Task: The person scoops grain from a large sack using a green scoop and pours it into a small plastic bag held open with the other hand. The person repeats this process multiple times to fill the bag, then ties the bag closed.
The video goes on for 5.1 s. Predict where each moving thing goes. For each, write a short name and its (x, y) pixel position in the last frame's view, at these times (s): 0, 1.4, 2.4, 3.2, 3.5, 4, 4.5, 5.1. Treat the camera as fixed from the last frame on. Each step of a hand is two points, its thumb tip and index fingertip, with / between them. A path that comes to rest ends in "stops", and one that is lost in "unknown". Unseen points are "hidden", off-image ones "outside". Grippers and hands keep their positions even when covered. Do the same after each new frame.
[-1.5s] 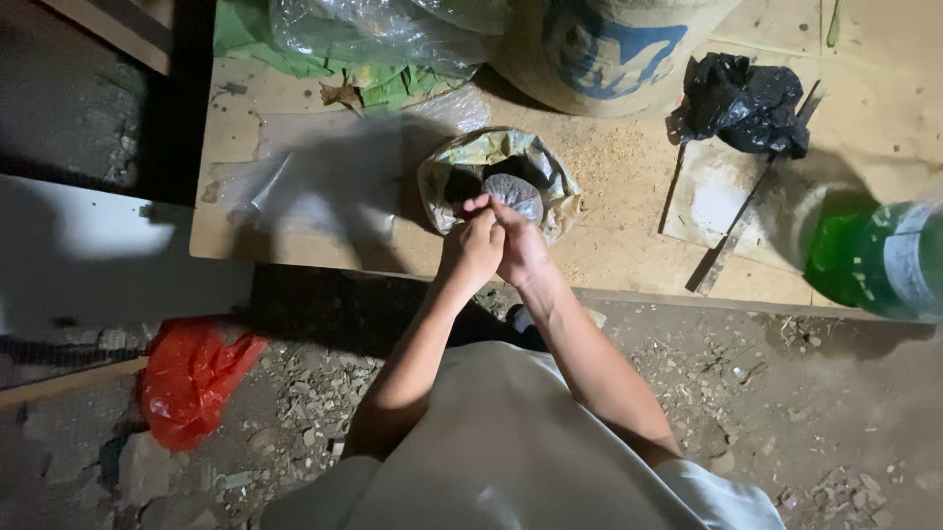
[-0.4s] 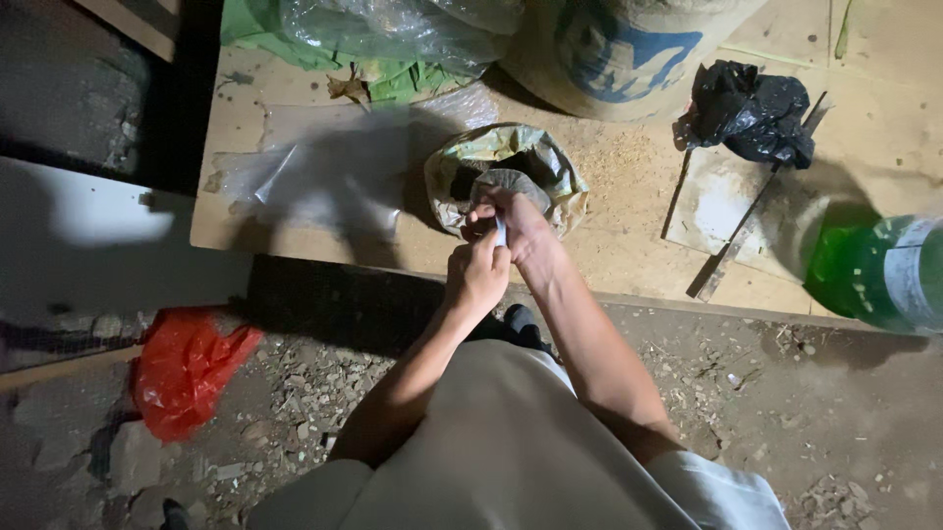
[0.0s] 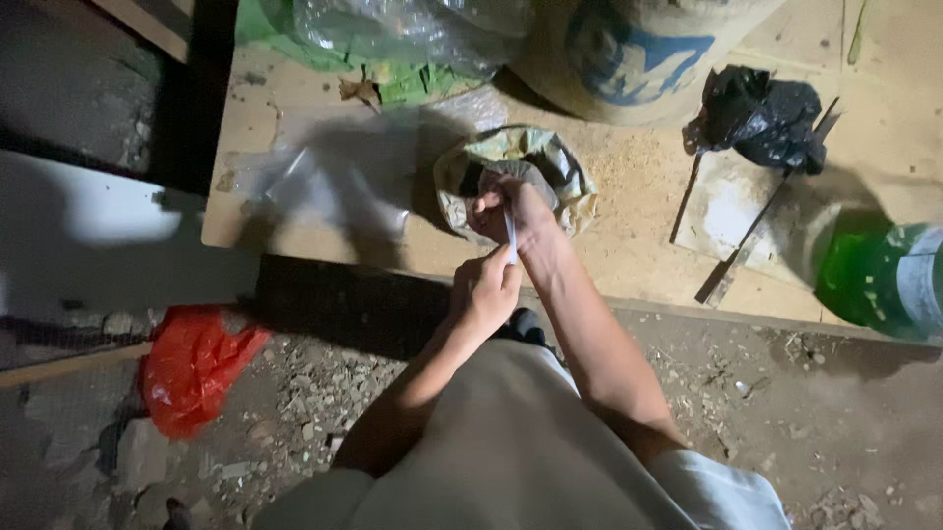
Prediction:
clear plastic bag filled with grain: (522, 185) (456, 222) (537, 217) (539, 200) (536, 199) (514, 192) (531, 206) (530, 213)
left hand: (511, 261)/(520, 243) (529, 190)/(511, 150) (520, 213)/(509, 226) (530, 204)/(523, 216) (534, 201)/(532, 215) (533, 225)/(528, 212) (521, 221)/(529, 194) (518, 220)/(529, 191)
right hand: (495, 177)/(497, 180) (579, 254)/(554, 243) (553, 232)/(541, 206) (549, 202)/(545, 199) (554, 204)/(550, 208) (540, 205)/(532, 203) (534, 213)/(535, 199) (539, 217)/(534, 202)

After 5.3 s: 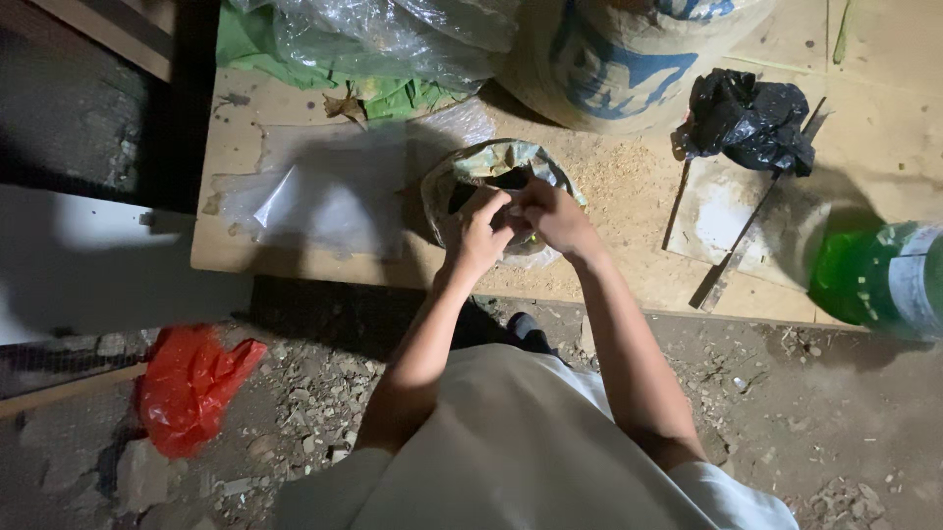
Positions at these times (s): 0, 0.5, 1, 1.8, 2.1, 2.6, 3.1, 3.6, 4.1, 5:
clear plastic bag filled with grain: (514, 218) (514, 217) (518, 226) (514, 216) (512, 216) (500, 204) (505, 197) (461, 185) (336, 206) (264, 219)
left hand: (510, 225)/(509, 195) (507, 211)/(500, 201) (512, 209)/(514, 199) (499, 231)/(501, 193) (501, 222)/(505, 194) (482, 173)/(488, 169) (492, 180)/(467, 137) (447, 189)/(437, 179) (304, 220)/(311, 208) (238, 212)/(237, 225)
right hand: (529, 213)/(517, 205) (531, 205)/(520, 199) (520, 202)/(517, 207) (523, 185)/(529, 197) (520, 183)/(522, 200) (519, 195)/(527, 169) (512, 213)/(515, 180) (481, 210)/(476, 174) (356, 234)/(358, 212) (255, 209)/(246, 200)

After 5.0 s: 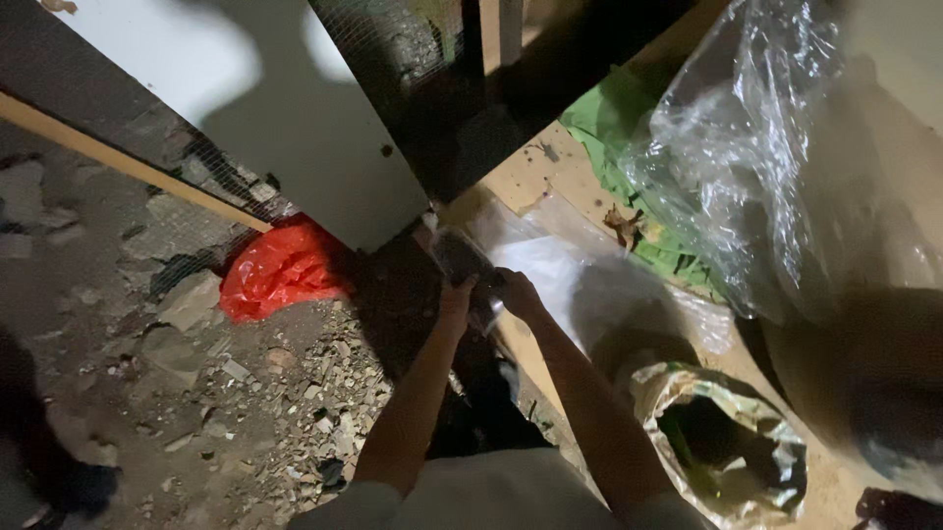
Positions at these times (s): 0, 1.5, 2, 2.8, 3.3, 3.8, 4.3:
clear plastic bag filled with grain: (466, 274) (438, 270) stops
empty clear plastic bag: (553, 272) (542, 287) (645, 344) (723, 445) (749, 493) (792, 495) (725, 441)
left hand: (477, 274)/(455, 271) (535, 307)/(525, 288) (571, 363)/(578, 358) outside (749, 505)/(763, 494) (733, 455)/(736, 447) (707, 431)/(678, 433)
right hand: (491, 282)/(489, 269) (566, 282)/(572, 277) (688, 364)/(686, 365) outside/(744, 524) (776, 529)/(759, 507) outside/(799, 524) outside/(791, 519)

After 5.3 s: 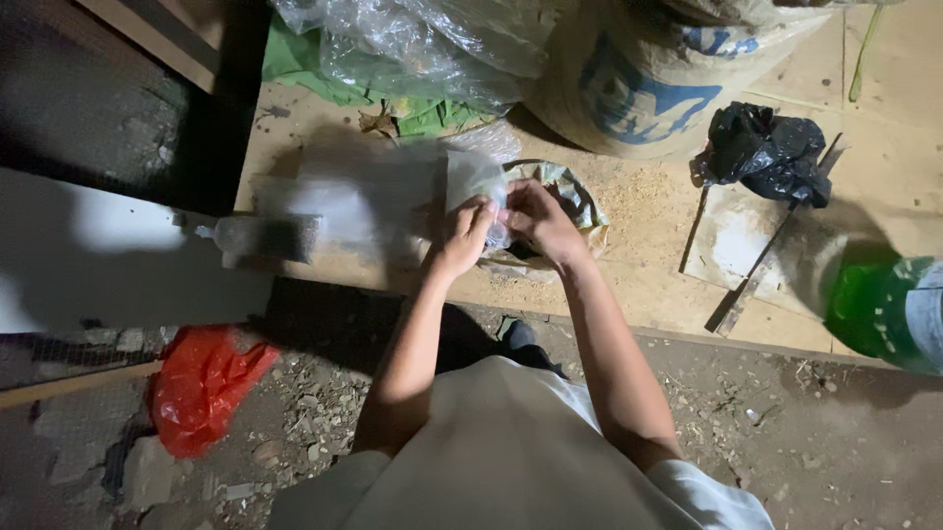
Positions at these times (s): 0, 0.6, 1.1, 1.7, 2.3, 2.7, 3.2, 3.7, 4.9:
empty clear plastic bag: (477, 191) (488, 196) (484, 203) (487, 205) (481, 197) (484, 199) (478, 196) (459, 197) (487, 207)
left hand: (489, 203)/(494, 214) (473, 198)/(477, 202) (460, 202)/(474, 202) (470, 207)/(466, 203) (482, 218)/(476, 225) (483, 218)/(467, 202) (475, 214)/(463, 207) (501, 227)/(488, 231) (519, 253)/(517, 250)
right hand: (506, 213)/(505, 193) (520, 214)/(520, 214) (531, 210)/(532, 208) (507, 225)/(524, 200) (515, 209)/(504, 209) (518, 194)/(513, 192) (522, 206)/(530, 175) (491, 260)/(486, 245) (499, 226)/(481, 214)

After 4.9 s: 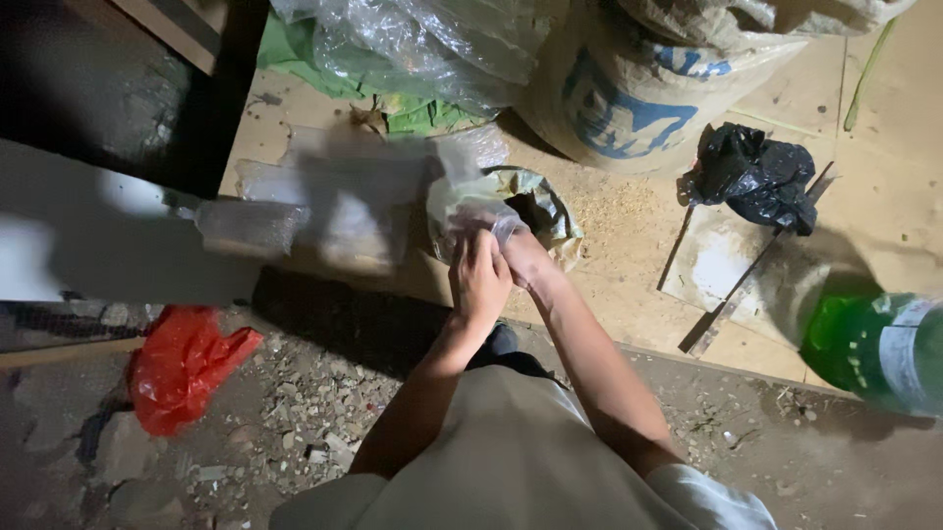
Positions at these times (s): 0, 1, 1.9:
empty clear plastic bag: (469, 203) (469, 223) (469, 227)
left hand: (496, 251)/(493, 248) (452, 231)/(441, 221) (458, 232)/(444, 226)
right hand: (480, 223)/(465, 210) (531, 217)/(525, 216) (533, 217)/(536, 218)

